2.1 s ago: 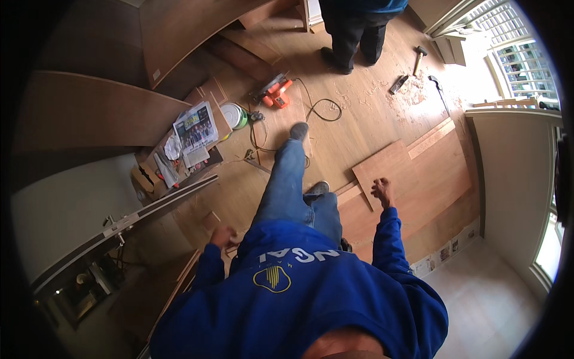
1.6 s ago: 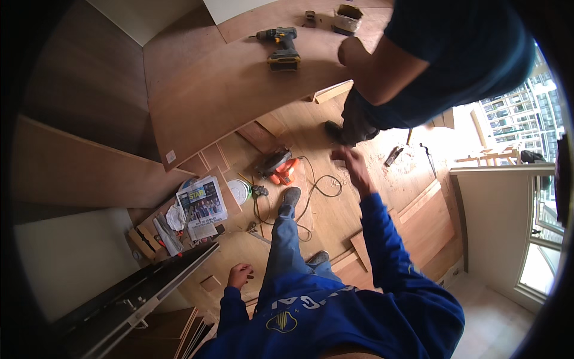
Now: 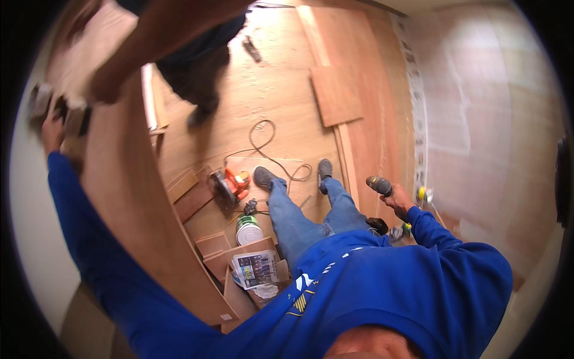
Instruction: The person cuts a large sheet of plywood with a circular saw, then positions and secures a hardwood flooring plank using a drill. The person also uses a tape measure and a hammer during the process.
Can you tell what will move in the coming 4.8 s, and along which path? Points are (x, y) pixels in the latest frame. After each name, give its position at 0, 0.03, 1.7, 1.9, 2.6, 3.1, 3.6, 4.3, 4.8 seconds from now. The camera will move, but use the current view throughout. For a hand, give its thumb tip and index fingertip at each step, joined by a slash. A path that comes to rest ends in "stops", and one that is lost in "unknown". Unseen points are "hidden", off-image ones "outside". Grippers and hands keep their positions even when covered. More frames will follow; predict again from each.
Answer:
grey and yellow cordless drill: (381, 188) (384, 192) (373, 204) (378, 193) (412, 154) (405, 135) (365, 117) (361, 118) (360, 119)
small bunch of dark screws: hidden hidden hidden hidden (380, 119) (361, 107) (335, 110) (327, 104) (331, 106)
left hand: (60, 119)/(58, 114) (61, 119)/(59, 114) (67, 163)/(67, 158) (170, 167)/(170, 157) (379, 116)/(380, 115) (367, 103)/(363, 103) (336, 101)/(335, 105) (325, 96)/(327, 99) (329, 97)/(330, 100)
right hand: (381, 197)/(382, 191) (385, 203)/(386, 198) (370, 213)/(371, 204) (373, 202)/(374, 193) (403, 163)/(402, 160) (395, 140)/(395, 138) (356, 121)/(356, 120) (350, 120)/(350, 120) (348, 121)/(349, 120)

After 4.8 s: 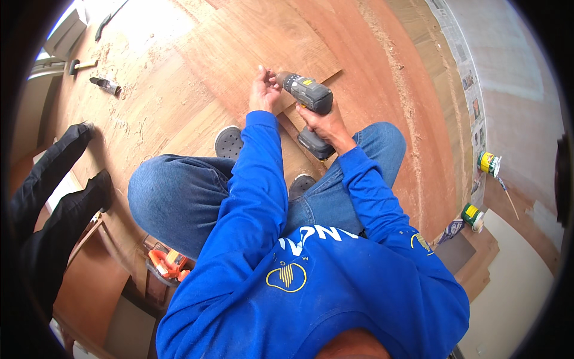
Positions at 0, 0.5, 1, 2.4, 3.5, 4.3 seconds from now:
grey and yellow cordless drill: (311, 100) (307, 99) (284, 111) (291, 101) (308, 98) (315, 91)
small bunch of dark screws: (270, 79) (272, 80) hidden hidden (275, 80) (288, 86)
left hand: (258, 66)/(264, 70) (261, 69)/(267, 73) (256, 77)/(261, 81) (210, 76)/(211, 81) (270, 65)/(273, 72) (283, 82)/(286, 82)
right hand: (296, 107)/(300, 102) (296, 109)/(298, 105) (289, 127)/(290, 109) (282, 113)/(286, 105) (297, 109)/(298, 106) (305, 102)/(308, 105)

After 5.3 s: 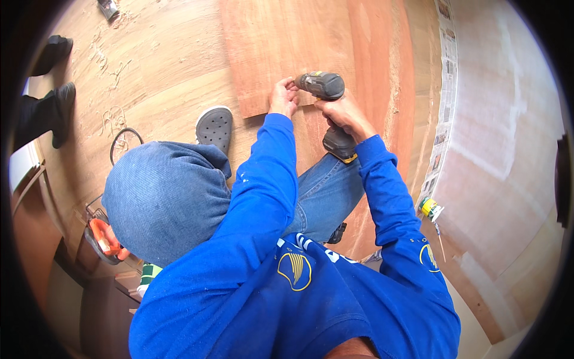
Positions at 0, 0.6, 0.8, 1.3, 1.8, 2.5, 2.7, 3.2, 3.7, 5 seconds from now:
grey and yellow cordless drill: (326, 91) (323, 91) (322, 91) (315, 88) (308, 90) (308, 89) (306, 90) (299, 91) (328, 77) (310, 62)
small square plywood board: (287, 45) (287, 45) (287, 45) (288, 47) (285, 40) (290, 43) (287, 43) (286, 41) (282, 43) (281, 32)
small bunch of dark screws: (291, 85) (291, 86) (291, 86) hidden hidden hidden hidden hidden hidden (270, 41)
left hand: (287, 78)/(291, 80) (288, 78)/(290, 80) (287, 77)/(290, 80) (242, 51)/(230, 63) (242, 50)/(231, 69) (241, 47)/(231, 64) (240, 49)/(231, 66) (238, 50)/(231, 67) (219, 49)/(207, 59) (263, 34)/(272, 33)
right hand: (318, 105)/(319, 101) (320, 107)/(317, 101) (319, 107)/(317, 101) (319, 106)/(319, 102) (317, 105)/(315, 100) (316, 108)/(315, 105) (316, 109)/(315, 105) (313, 107)/(313, 102) (326, 92)/(323, 85) (297, 70)/(297, 68)

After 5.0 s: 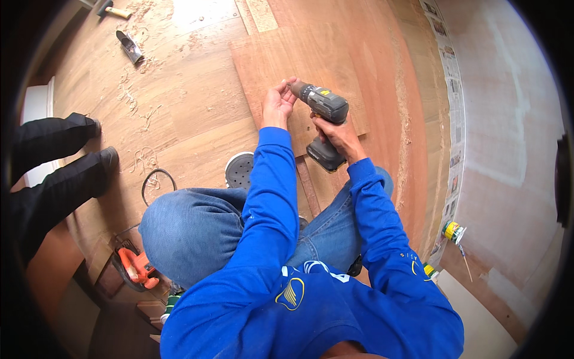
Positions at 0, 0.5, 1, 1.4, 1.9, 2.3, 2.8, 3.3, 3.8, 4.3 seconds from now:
grey and yellow cordless drill: (325, 109) (327, 107) (321, 84) (319, 39) (310, 33) (307, 35) (311, 35) (312, 35) (312, 37) (307, 39)
small bunch of dark screws: (286, 88) (289, 87) (291, 79) (294, 53) (287, 54) hidden hidden hidden hidden hidden
left hand: (279, 82)/(287, 80) (281, 80)/(288, 79) (286, 70)/(291, 70) (286, 51)/(292, 47) (282, 55)/(287, 51) (282, 55)/(286, 50) (284, 53)/(288, 50) (283, 54)/(289, 50) (284, 54)/(290, 50) (243, 56)/(243, 64)
right hand: (313, 119)/(313, 116) (315, 117)/(315, 113) (320, 97)/(321, 94) (315, 52)/(318, 54) (309, 47)/(311, 47) (308, 48)/(311, 48) (313, 48)/(315, 48) (314, 49)/(315, 48) stops

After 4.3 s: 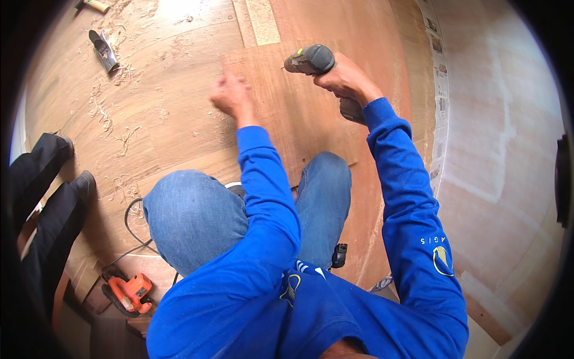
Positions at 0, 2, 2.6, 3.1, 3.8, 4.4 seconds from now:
grey and yellow cordless drill: (316, 63) (357, 209) (339, 215) (367, 173) (316, 73) (315, 71)
left hand: (235, 71)/(233, 78) (241, 142)/(234, 145) (241, 139)/(234, 142) (261, 139)/(247, 137) (267, 149)/(248, 151) (268, 149)/(249, 151)
right hand: (322, 80)/(323, 80) (351, 217)/(356, 213) (330, 226)/(343, 219) (353, 182)/(358, 175) (310, 85)/(314, 87) (310, 82)/(313, 86)

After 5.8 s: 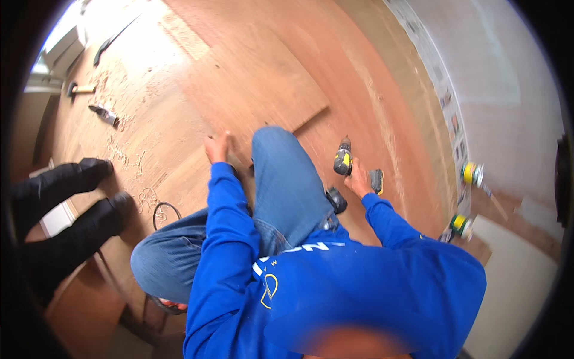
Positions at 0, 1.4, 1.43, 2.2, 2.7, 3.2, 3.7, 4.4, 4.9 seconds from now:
grey and yellow cordless drill: (347, 162) (333, 171) (332, 171) (337, 176) (340, 164) (361, 183) (378, 186) (388, 205) (388, 205)
orange circular saw: (170, 305) (170, 305) (170, 305) (170, 305) (170, 305) (170, 293) (181, 258) (242, 132) (329, 125)
left hand: (227, 132)/(208, 138) (221, 149)/(211, 150) (218, 148)/(209, 149) (214, 131)/(193, 115) (193, 289)/(188, 288) (147, 284)/(143, 285) (161, 260)/(159, 259) (227, 136)/(234, 133) (327, 113)/(336, 112)
right hand: (348, 175)/(353, 159) (327, 178)/(338, 165) (328, 179)/(337, 165) (337, 186)/(341, 167) (344, 177)/(348, 155) (365, 194)/(368, 172) (375, 199)/(387, 181) (365, 172)/(380, 157) (315, 117)/(323, 107)

